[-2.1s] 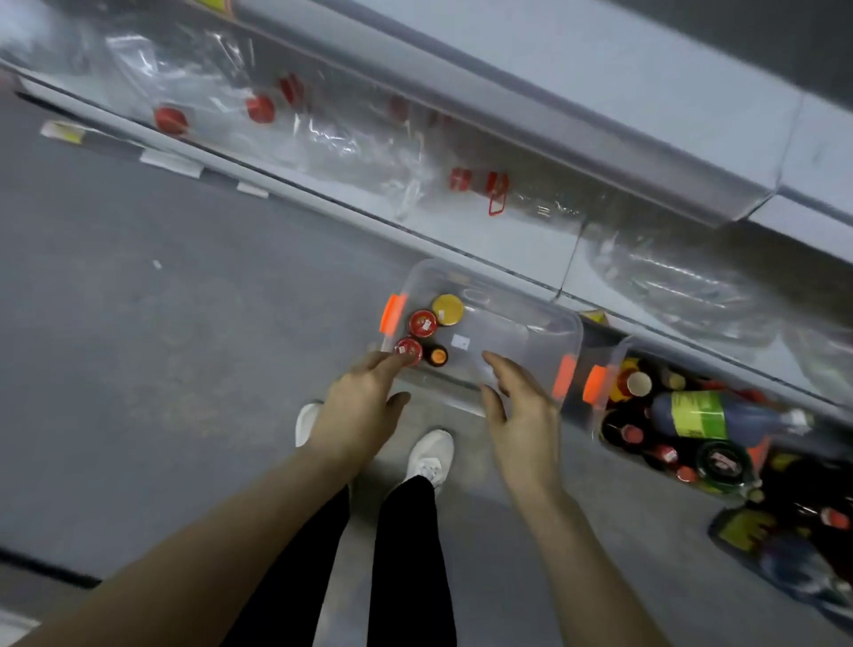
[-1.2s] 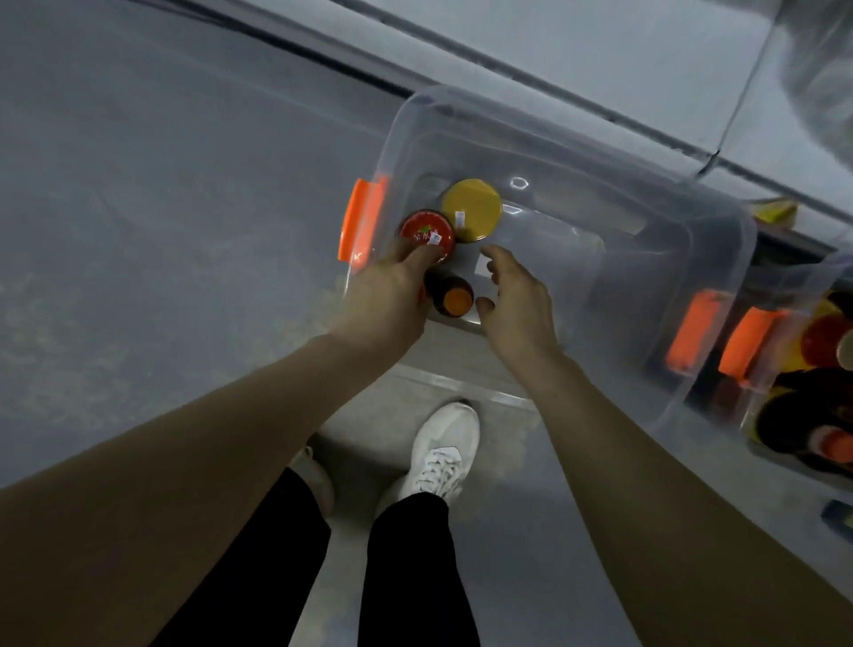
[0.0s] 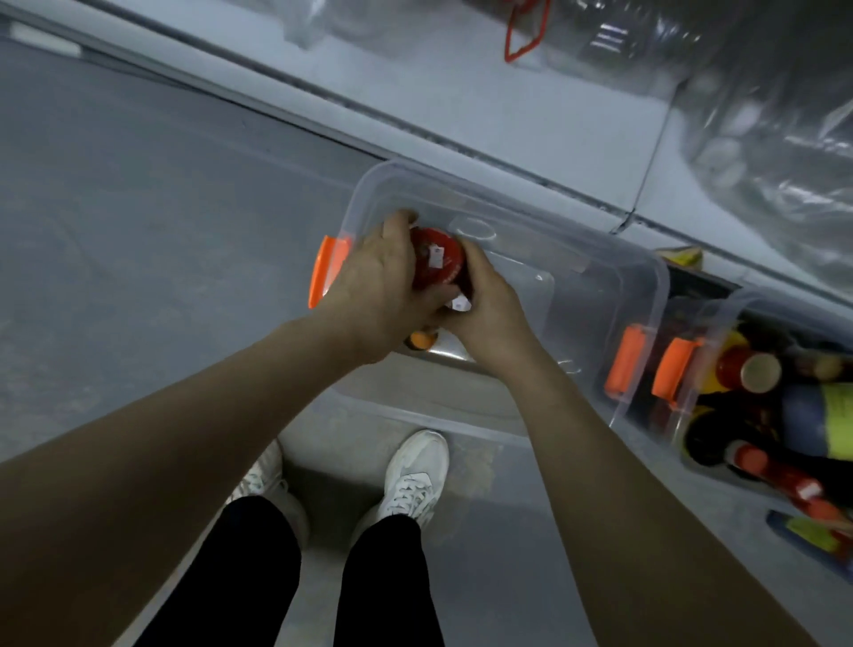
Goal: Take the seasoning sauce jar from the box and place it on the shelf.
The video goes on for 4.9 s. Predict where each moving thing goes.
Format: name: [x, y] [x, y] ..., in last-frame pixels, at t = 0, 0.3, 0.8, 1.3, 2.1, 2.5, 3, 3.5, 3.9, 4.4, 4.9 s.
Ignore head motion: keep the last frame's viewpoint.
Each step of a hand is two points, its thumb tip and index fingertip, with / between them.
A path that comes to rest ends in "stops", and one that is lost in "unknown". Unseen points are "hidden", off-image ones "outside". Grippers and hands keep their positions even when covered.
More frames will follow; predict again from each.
red-lidded sauce jar with purple label: [435, 261] [481, 285] hidden hidden hidden hidden hidden hidden hidden hidden hidden
left hand: [458, 283]/[417, 212] [447, 212]/[481, 184] unknown
right hand: [415, 308]/[436, 239] [470, 288]/[489, 233] unknown

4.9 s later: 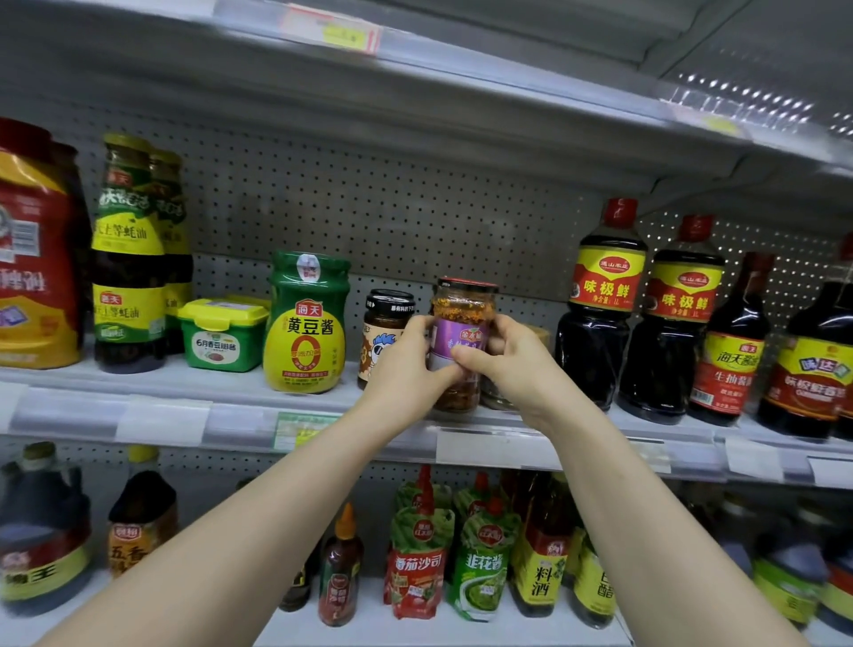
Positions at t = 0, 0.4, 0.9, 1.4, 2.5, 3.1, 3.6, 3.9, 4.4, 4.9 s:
left hand: [467, 362]/[443, 315] [454, 362]/[446, 323] [443, 386]/[434, 313] [436, 383]/[437, 324] [455, 406]/[460, 355] outside/[495, 612] outside outside outside outside
right hand: [450, 353]/[462, 321] [447, 348]/[464, 317] [460, 392]/[478, 331] [458, 388]/[467, 329] [492, 403]/[482, 365] outside/[528, 627] outside outside outside outside

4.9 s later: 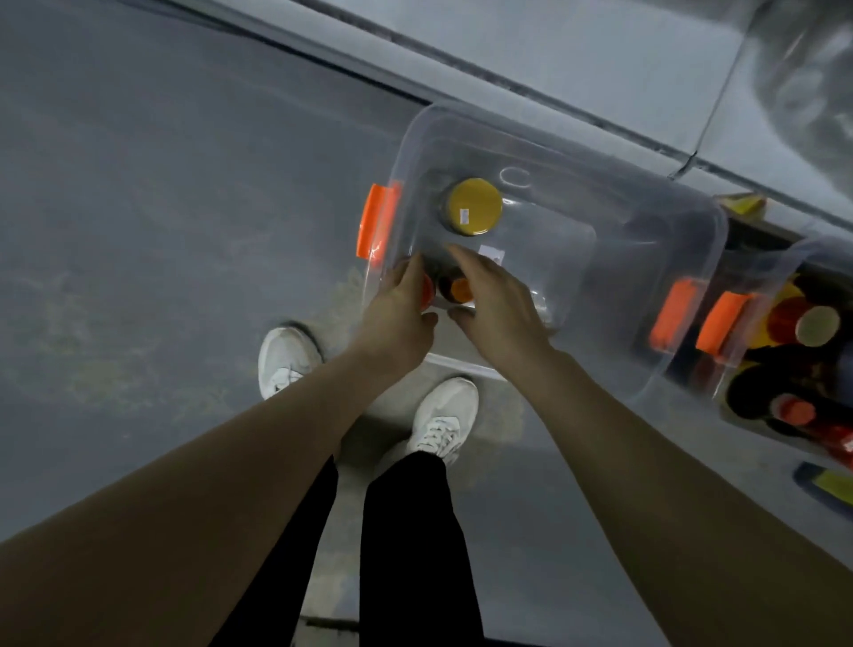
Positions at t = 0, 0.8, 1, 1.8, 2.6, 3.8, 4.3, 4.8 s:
red-lidded sauce jar with purple label: [421, 289] [442, 259] [464, 238] [720, 254] hidden hidden hidden hidden
left hand: [430, 315]/[425, 252] [410, 296]/[419, 249] [436, 278]/[443, 233] [605, 330]/[630, 163] unknown
right hand: [452, 315]/[449, 250] [421, 288]/[443, 240] [452, 245]/[472, 204] [748, 90]/[617, 158] unknown

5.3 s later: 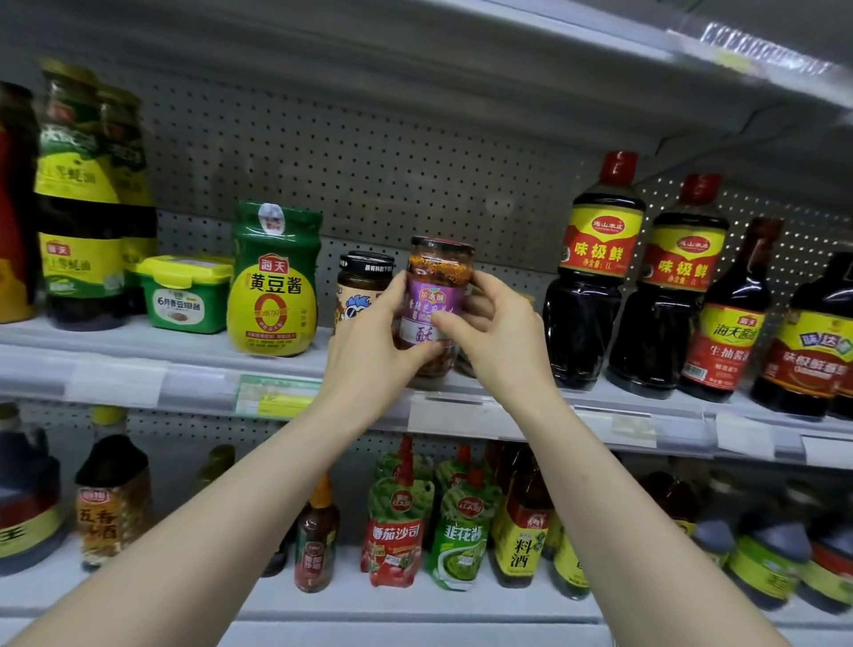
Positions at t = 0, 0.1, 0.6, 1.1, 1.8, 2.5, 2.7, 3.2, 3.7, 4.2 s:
red-lidded sauce jar with purple label: [433, 307] [434, 305] [433, 309] [433, 310] [433, 307] [414, 298] [414, 298] [414, 298] hidden hidden
left hand: [445, 340]/[415, 259] [438, 344]/[406, 259] [435, 349]/[403, 263] [419, 352]/[408, 272] [419, 343]/[411, 279] [421, 351]/[425, 298] [455, 394]/[455, 339] [487, 639]/[478, 574] outside outside
right hand: [436, 317]/[451, 271] [438, 316]/[456, 270] [438, 320]/[453, 271] [446, 346]/[462, 284] [435, 345]/[445, 291] [460, 364]/[458, 313] [495, 406]/[492, 358] [526, 636]/[513, 577] outside outside

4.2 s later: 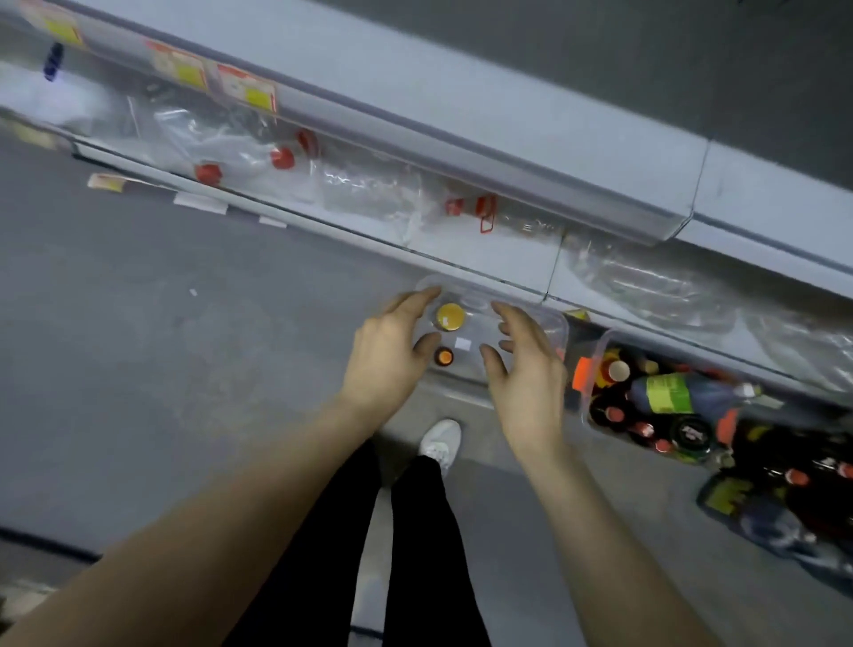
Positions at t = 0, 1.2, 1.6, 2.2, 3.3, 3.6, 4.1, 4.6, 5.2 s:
gold-lidded jar with green label: [450, 317] [450, 317] [440, 332] [440, 321] [506, 334] hidden hidden hidden hidden
left hand: [433, 336]/[435, 288] [437, 348]/[439, 320] [440, 333]/[437, 312] [442, 337]/[448, 312] [491, 362]/[494, 255] [561, 371]/[569, 173] unknown
right hand: [489, 354]/[494, 308] [455, 344]/[462, 319] [445, 337]/[462, 311] [448, 338]/[466, 320] [529, 298]/[535, 287] [647, 252]/[619, 238] unknown

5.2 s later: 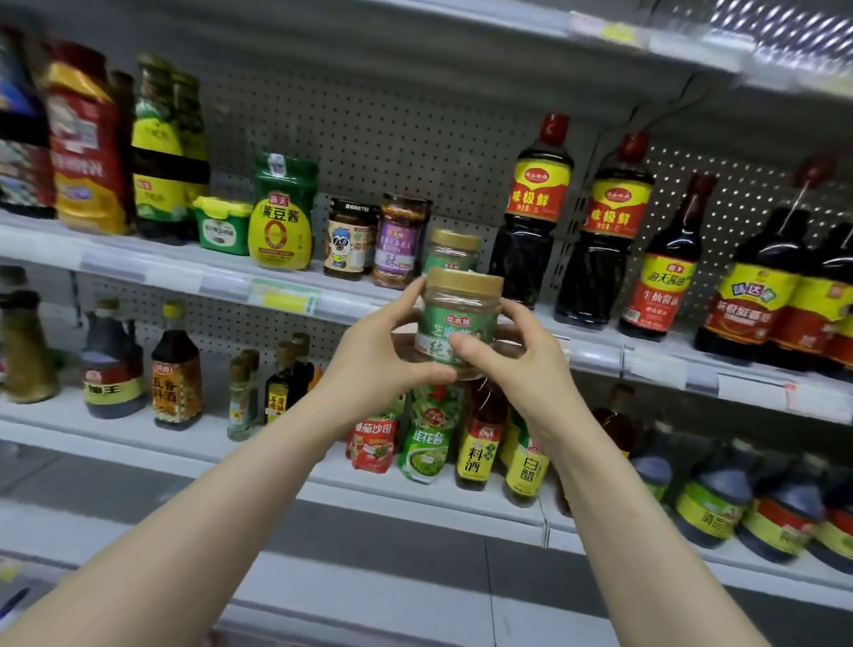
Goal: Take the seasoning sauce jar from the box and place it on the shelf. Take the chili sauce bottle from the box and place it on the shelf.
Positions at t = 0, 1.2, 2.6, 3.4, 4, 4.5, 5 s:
gold-lidded jar with green label: [457, 324] [453, 260] [447, 259] [449, 255] [454, 254] hidden hidden
left hand: [451, 377]/[430, 271] [456, 297]/[441, 217] [437, 277]/[444, 238] [438, 276]/[444, 236] [445, 331]/[453, 291] [393, 521]/[397, 474] outside
right hand: [452, 334]/[479, 292] [455, 271]/[478, 249] [463, 287]/[470, 240] [464, 281]/[464, 241] [485, 339]/[480, 306] [440, 531]/[428, 491] outside

